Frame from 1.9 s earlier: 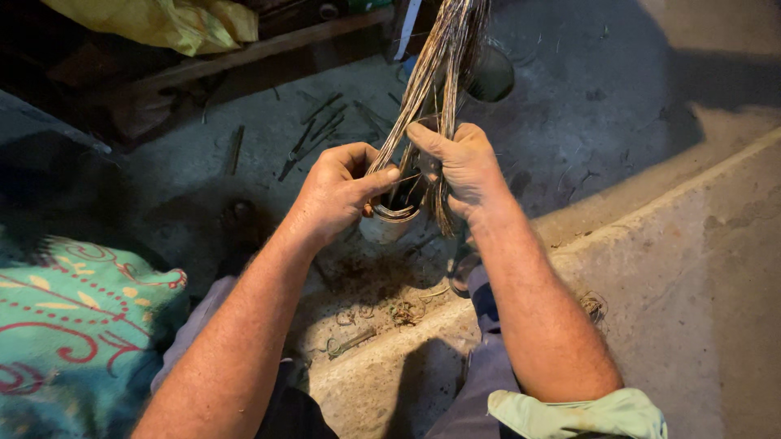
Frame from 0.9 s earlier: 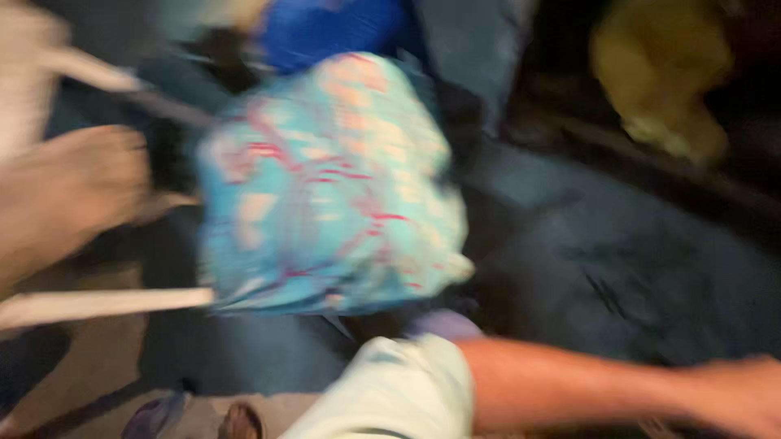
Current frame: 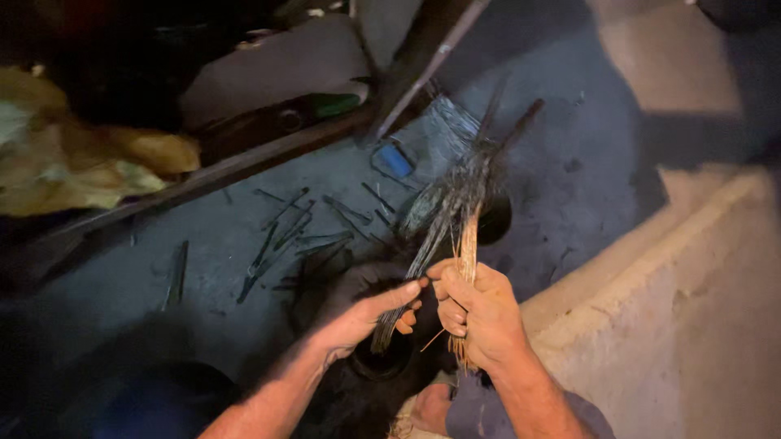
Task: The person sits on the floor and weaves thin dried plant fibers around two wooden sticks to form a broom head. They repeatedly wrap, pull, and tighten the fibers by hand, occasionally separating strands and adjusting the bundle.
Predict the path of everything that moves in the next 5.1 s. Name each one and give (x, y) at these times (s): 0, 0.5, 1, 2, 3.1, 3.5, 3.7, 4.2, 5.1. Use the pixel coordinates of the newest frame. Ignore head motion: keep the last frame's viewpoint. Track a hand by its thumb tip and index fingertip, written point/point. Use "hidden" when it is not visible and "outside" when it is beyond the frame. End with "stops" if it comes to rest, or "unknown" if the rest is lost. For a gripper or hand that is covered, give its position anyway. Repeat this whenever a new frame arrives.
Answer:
bundle of thin coppery strands: (454, 232) (440, 246) (443, 260) (424, 258) (400, 261) (412, 258) (427, 258) (411, 257) (462, 303)
left hand: (419, 286)/(428, 283) (406, 326)/(409, 316) (410, 339)/(411, 325) (389, 346)/(397, 314) (368, 340)/(368, 333) (373, 333)/(382, 323) (369, 321)/(382, 306) (375, 347)/(379, 332) (380, 355)/(377, 341)
right hand: (452, 271)/(439, 273) (425, 287)/(426, 286) (432, 299)/(431, 303) (419, 293)/(419, 301) (381, 301)/(373, 313) (411, 293)/(411, 305) (424, 293)/(416, 297) (403, 306)/(403, 308) (468, 335)/(460, 346)

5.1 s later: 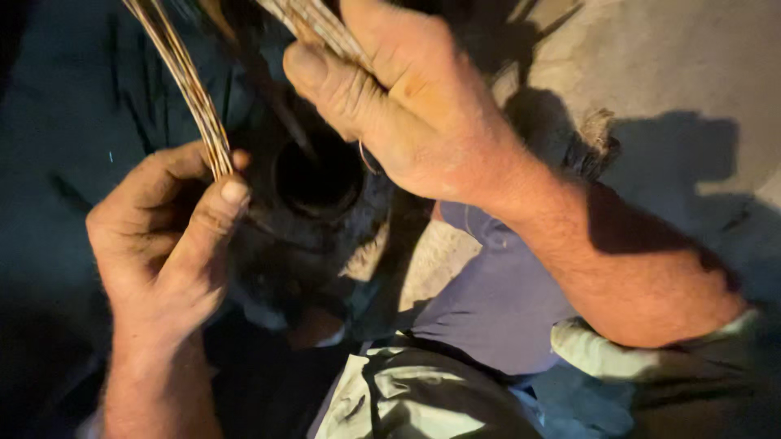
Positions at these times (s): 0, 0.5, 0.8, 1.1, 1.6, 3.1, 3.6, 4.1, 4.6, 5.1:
bundle of thin coppery strands: (299, 18) (189, 139) (270, 27) (379, 88) (368, 253) (355, 118) (355, 128) (342, 154) (339, 162) (342, 170)
left hand: (237, 178)/(233, 160) (217, 190)/(219, 192) (180, 221)/(192, 225) (270, 363)/(270, 349) (357, 355)/(358, 327) (352, 285)/(359, 251) (392, 296)/(375, 269) (373, 304)/(359, 283) (362, 314)/(356, 291) (357, 322)/(361, 293)
right hand: (303, 73)/(325, 101) (253, 51)/(278, 102) (232, 67)/(269, 108) (366, 164)/(376, 162) (383, 261)/(372, 269) (397, 223)/(397, 214) (393, 222)/(394, 214) (388, 247)/(376, 230) (384, 238)/(374, 238) (365, 242)/(362, 238)

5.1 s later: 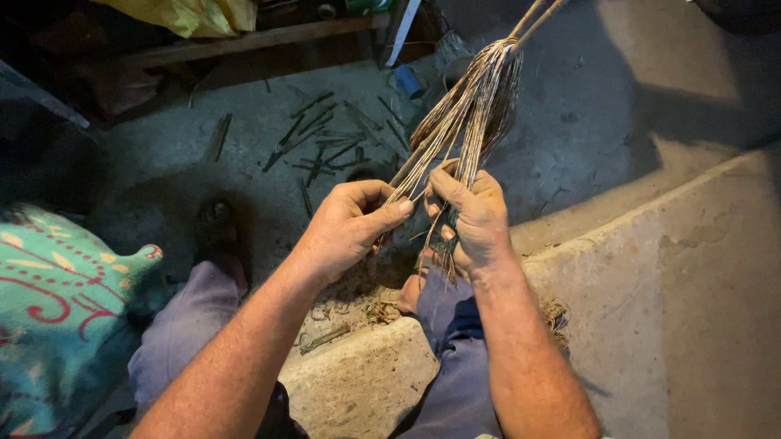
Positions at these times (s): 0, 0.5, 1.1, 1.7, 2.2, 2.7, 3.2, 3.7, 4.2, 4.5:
left hand: (410, 205)/(408, 214) (408, 207)/(400, 213) (416, 204)/(409, 203) (411, 205)/(417, 208) (408, 215)/(411, 211) (400, 206)/(405, 204) (390, 191)/(395, 195) (400, 204)/(402, 204) stops
right hand: (441, 171)/(437, 175) (432, 175)/(431, 174) (436, 185)/(442, 176) (445, 171)/(440, 159) (440, 167)/(437, 172) (437, 169)/(437, 176) (445, 169)/(443, 174) (439, 180)/(434, 173) (438, 167)/(433, 171) (443, 178)/(441, 173)

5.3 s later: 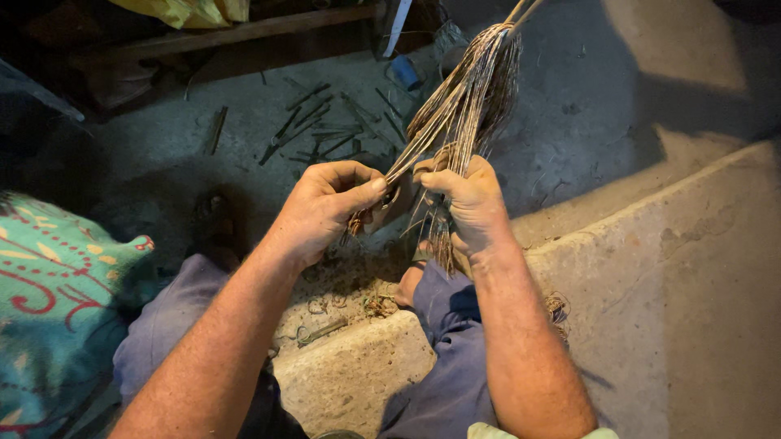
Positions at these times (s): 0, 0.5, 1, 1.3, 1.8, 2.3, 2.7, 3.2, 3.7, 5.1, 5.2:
left hand: (381, 184)/(387, 189) (391, 191)/(392, 195) (387, 190)/(385, 192) (387, 190)/(383, 192) (392, 194)/(385, 197) (387, 186)/(389, 195) (386, 185)/(386, 192) (380, 182)/(380, 188) (382, 189)/(383, 177) (398, 204)/(394, 197) (401, 210)/(396, 204)
right hand: (426, 175)/(420, 166) (425, 162)/(419, 162) (427, 169)/(416, 165) (424, 176)/(418, 169) (427, 171)/(421, 163) (424, 163)/(415, 156) (425, 166)/(417, 166) (420, 166)/(416, 167) (429, 172)/(421, 171) (426, 150)/(419, 163) (421, 149)/(417, 164)

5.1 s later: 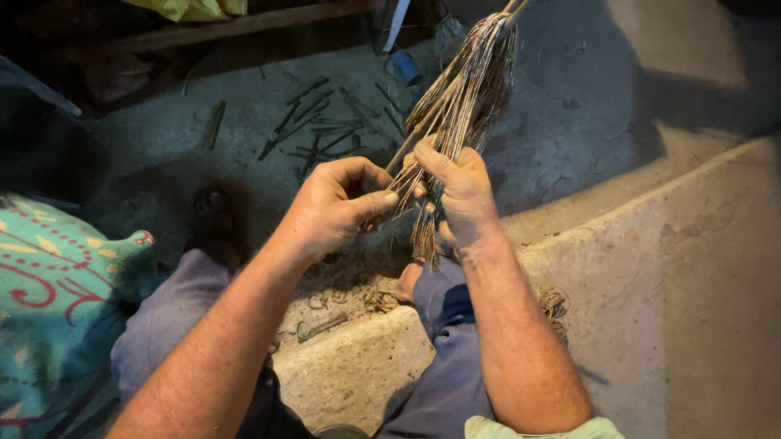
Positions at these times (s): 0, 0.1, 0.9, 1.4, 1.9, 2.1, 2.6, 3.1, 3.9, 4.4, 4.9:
bundle of thin coppery strands: (459, 100) (458, 99) (428, 124) (408, 107) (416, 104) (415, 103) (411, 107) (412, 110) (405, 111) (400, 111) (392, 113)
left hand: (397, 198)/(393, 191) (400, 205)/(395, 198) (454, 132)/(431, 48) (416, 104)/(416, 63) (419, 118)/(419, 74) (411, 126)/(414, 75) (394, 131)/(409, 84) (392, 136)/(408, 88) (392, 130)/(389, 105) (383, 137)/(391, 97) (378, 135)/(388, 100)
right hand: (425, 144)/(418, 157) (420, 143)/(416, 158) (384, 207)/(364, 183) (418, 160)/(445, 148) (396, 141)/(410, 101) (399, 142)/(403, 121) (399, 140)/(398, 120) (402, 141)/(402, 120) (402, 147)/(407, 116) (398, 119)/(403, 93) (404, 118)/(413, 92)

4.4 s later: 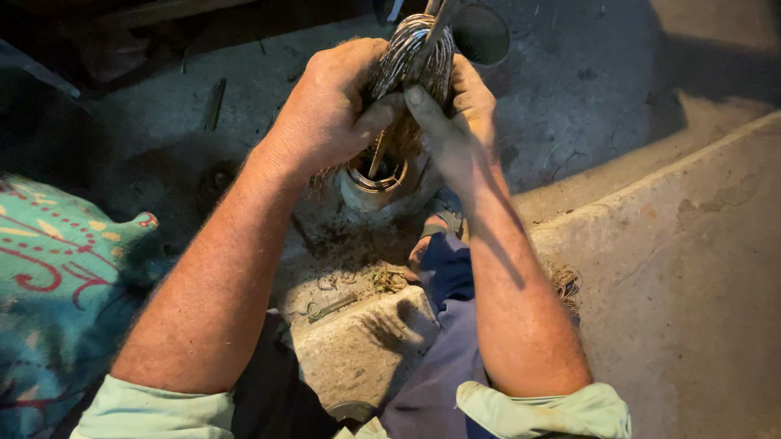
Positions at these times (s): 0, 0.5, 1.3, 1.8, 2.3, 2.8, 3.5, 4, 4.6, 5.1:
bundle of thin coppery strands: (410, 79) (402, 81) (389, 102) (389, 106) (399, 116) (401, 121) (406, 118) (408, 112) (419, 113) (413, 122)
left hand: (392, 108)/(401, 64) (387, 107)/(397, 67) (393, 114)/(408, 74) (401, 119)/(406, 54) (367, 178)/(383, 91) (352, 205)/(371, 166) (382, 199)/(389, 170) (374, 188)/(388, 164) (410, 174)/(409, 168) (392, 169)/(392, 169)
right hand: (408, 88)/(413, 59) (415, 86)/(424, 57) (410, 91)/(406, 64) (409, 86)/(401, 71) (415, 86)/(414, 75) (420, 80)/(421, 70) (425, 80)/(421, 72) (418, 110)/(425, 92) (460, 124)/(429, 125) (418, 175)/(410, 161)

